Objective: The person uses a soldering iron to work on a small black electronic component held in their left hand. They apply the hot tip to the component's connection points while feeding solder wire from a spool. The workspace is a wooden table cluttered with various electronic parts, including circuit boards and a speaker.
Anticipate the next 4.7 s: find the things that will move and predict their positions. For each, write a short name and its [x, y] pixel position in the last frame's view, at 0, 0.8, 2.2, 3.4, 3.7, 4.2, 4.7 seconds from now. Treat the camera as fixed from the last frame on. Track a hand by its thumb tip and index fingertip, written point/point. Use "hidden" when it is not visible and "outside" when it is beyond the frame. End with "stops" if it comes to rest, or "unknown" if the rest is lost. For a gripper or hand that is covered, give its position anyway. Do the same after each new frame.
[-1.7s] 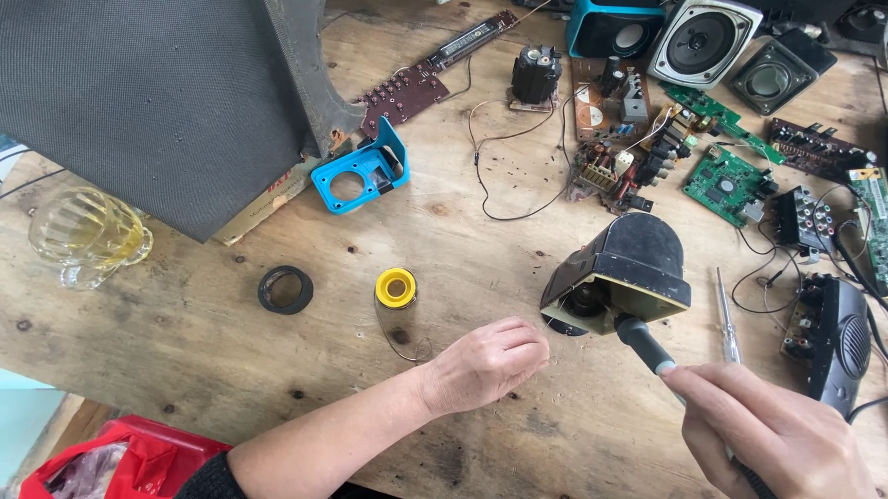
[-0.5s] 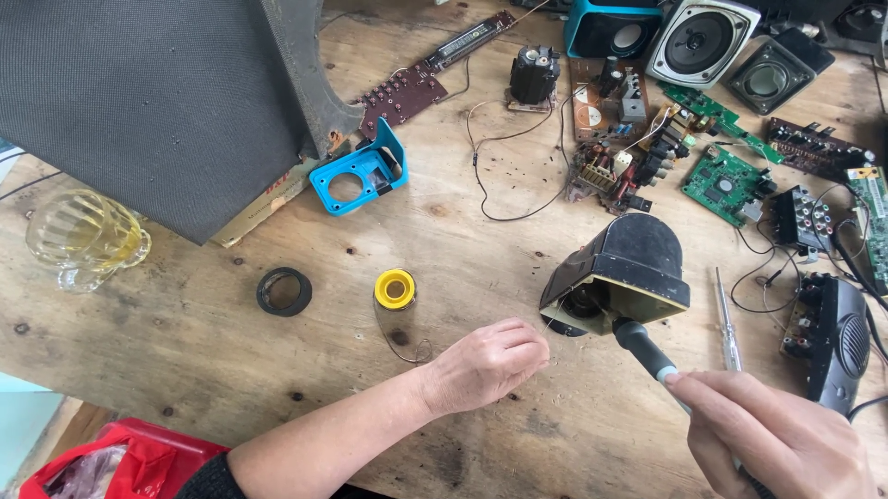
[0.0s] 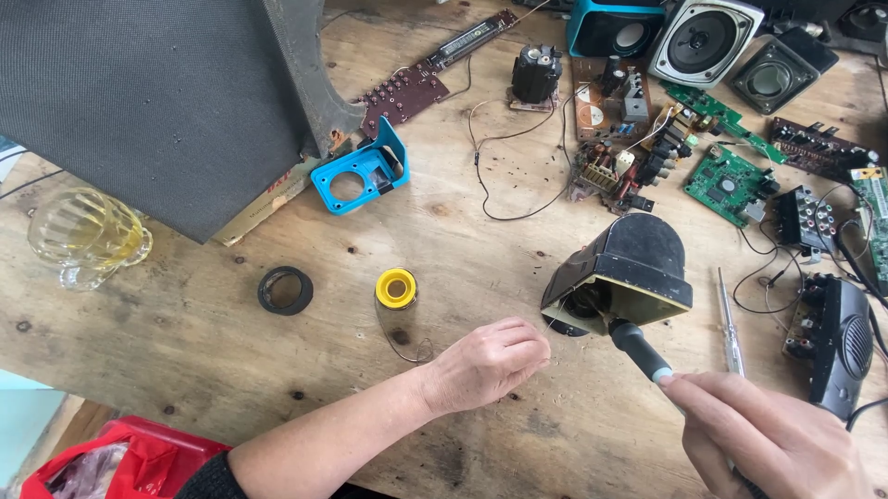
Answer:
right hand: [715, 400]/[674, 378] [710, 400]/[674, 383] [719, 390]/[680, 380] [721, 387]/[681, 376] [723, 384]/[685, 372] [739, 389]/[684, 373] [738, 391]/[684, 372]

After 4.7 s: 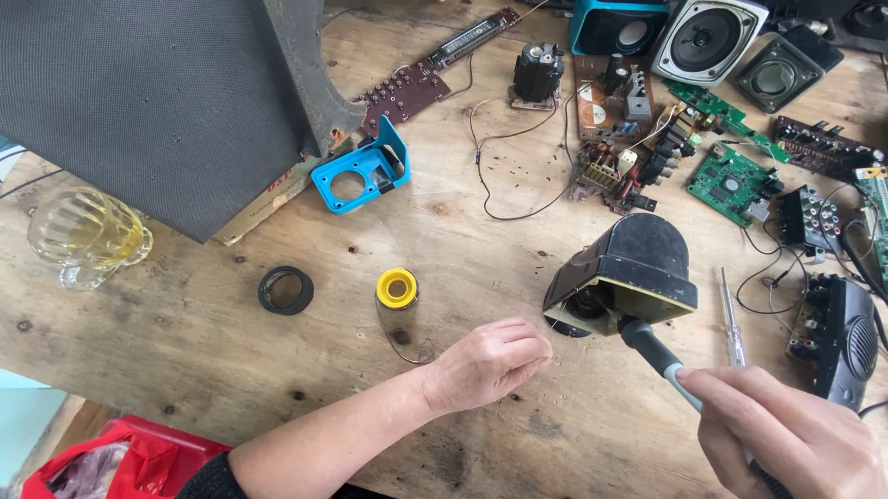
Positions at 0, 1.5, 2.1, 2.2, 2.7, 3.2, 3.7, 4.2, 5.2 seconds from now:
right hand: [742, 393]/[687, 373] [748, 398]/[687, 376] [734, 396]/[686, 379] [743, 397]/[690, 381] [721, 390]/[686, 376] [724, 395]/[686, 376] [719, 397]/[687, 377] [753, 398]/[700, 381] [725, 398]/[687, 373]

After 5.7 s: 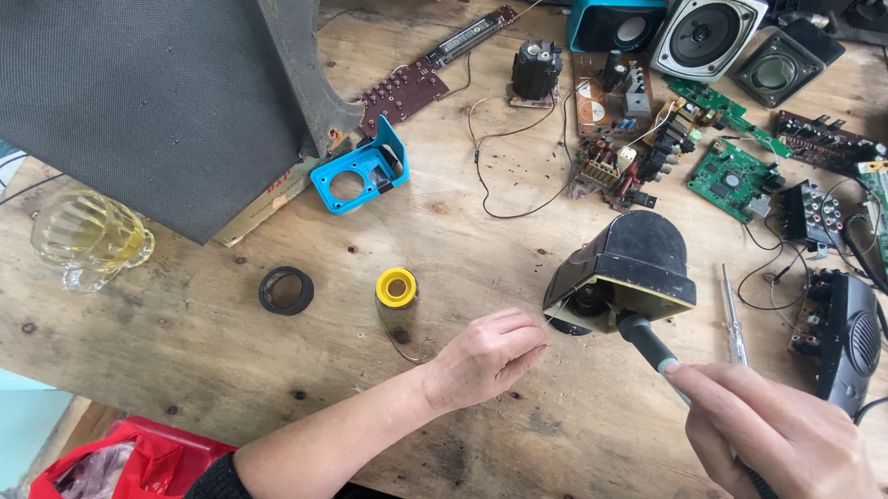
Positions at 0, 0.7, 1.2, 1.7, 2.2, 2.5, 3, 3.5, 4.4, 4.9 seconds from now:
grey soldering iron: [665, 360] [654, 376] [653, 376] [665, 372] [668, 376] [659, 372] [667, 370] [688, 389] [663, 388] [659, 389]
left hand: [547, 348]/[535, 351] [539, 344]/[533, 347] [536, 344]/[529, 350] [541, 348]/[532, 354] [541, 340]/[537, 344] [549, 342]/[542, 346] [554, 347]/[540, 354] [542, 341]/[534, 361] [540, 344]/[539, 361] [524, 343]/[526, 362]
right hand: [712, 395]/[679, 370] [678, 432]/[655, 403] [676, 434]/[652, 403] [692, 427]/[672, 395] [698, 428]/[676, 399] [687, 426]/[664, 397] [698, 420]/[673, 395] [737, 430]/[707, 410] [722, 420]/[669, 408] [711, 426]/[667, 411]

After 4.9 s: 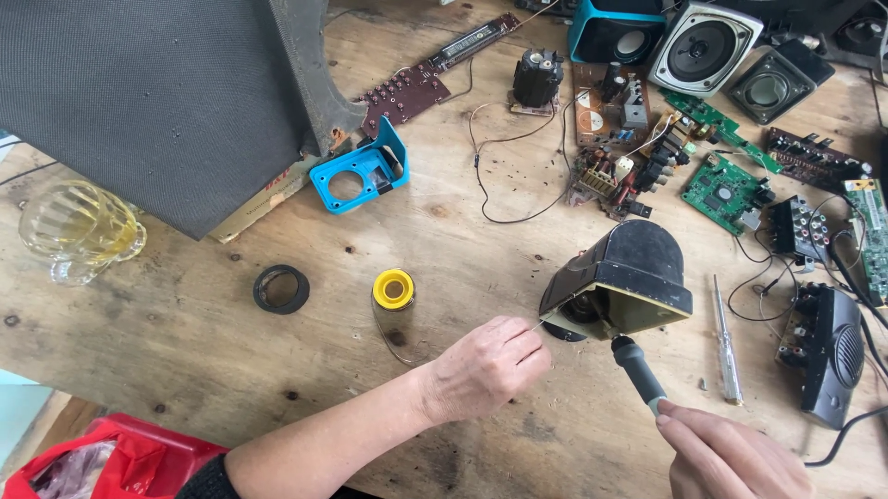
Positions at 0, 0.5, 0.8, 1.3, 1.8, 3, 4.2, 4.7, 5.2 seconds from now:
grey soldering iron: [653, 396] [654, 395] [656, 394] [674, 407] [656, 398] [655, 403] stops
left hand: [522, 348]/[523, 367] [518, 348]/[521, 368] [518, 349]/[515, 372] [532, 349]/[523, 369] [530, 348]/[529, 363] [546, 350]/[534, 356] stops
right hand: [703, 434]/[661, 418] [709, 433]/[666, 417] [707, 429]/[667, 416] [716, 441]/[685, 427] [703, 431]/[663, 425] [700, 438]/[660, 435] [690, 442]/[658, 438] stops

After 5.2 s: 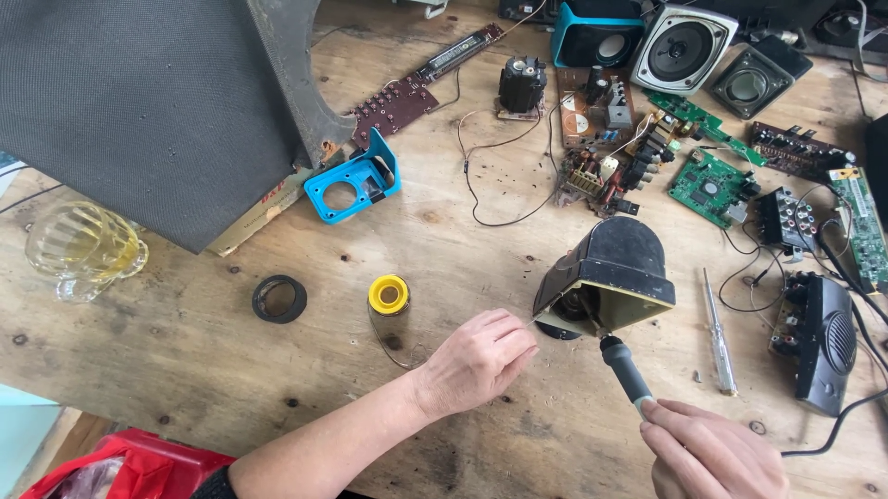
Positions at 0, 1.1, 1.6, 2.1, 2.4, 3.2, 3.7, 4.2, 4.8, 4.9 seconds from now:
grey soldering iron: [641, 396] [642, 396] [641, 394] [643, 394] [649, 392] [651, 360] [662, 361] stops
right hand: [675, 430]/[647, 430] [678, 430]/[648, 430] [680, 430]/[648, 429] [684, 425]/[654, 427] [682, 424]/[655, 421] [697, 406]/[647, 374] [706, 403]/[656, 372] [722, 430]/[666, 382] [714, 425]/[669, 387] [714, 428]/[664, 384]

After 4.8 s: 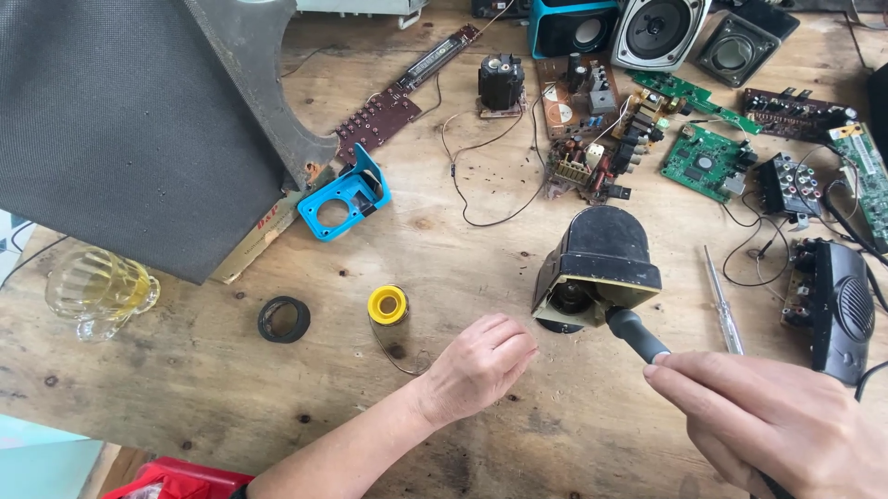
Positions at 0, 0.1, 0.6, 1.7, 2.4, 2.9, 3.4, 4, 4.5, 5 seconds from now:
left hand: [534, 348]/[524, 355] [531, 348]/[523, 358] [516, 343]/[519, 359] [534, 345]/[530, 345] [528, 342]/[522, 346] stops
right hand: [705, 409]/[658, 375] [706, 413]/[652, 372] [700, 421]/[642, 362] [699, 419]/[643, 361] [710, 463]/[630, 372] [704, 413]/[646, 368] [702, 417]/[640, 370] [704, 423]/[641, 368] [700, 416]/[642, 373] [704, 410]/[651, 371]

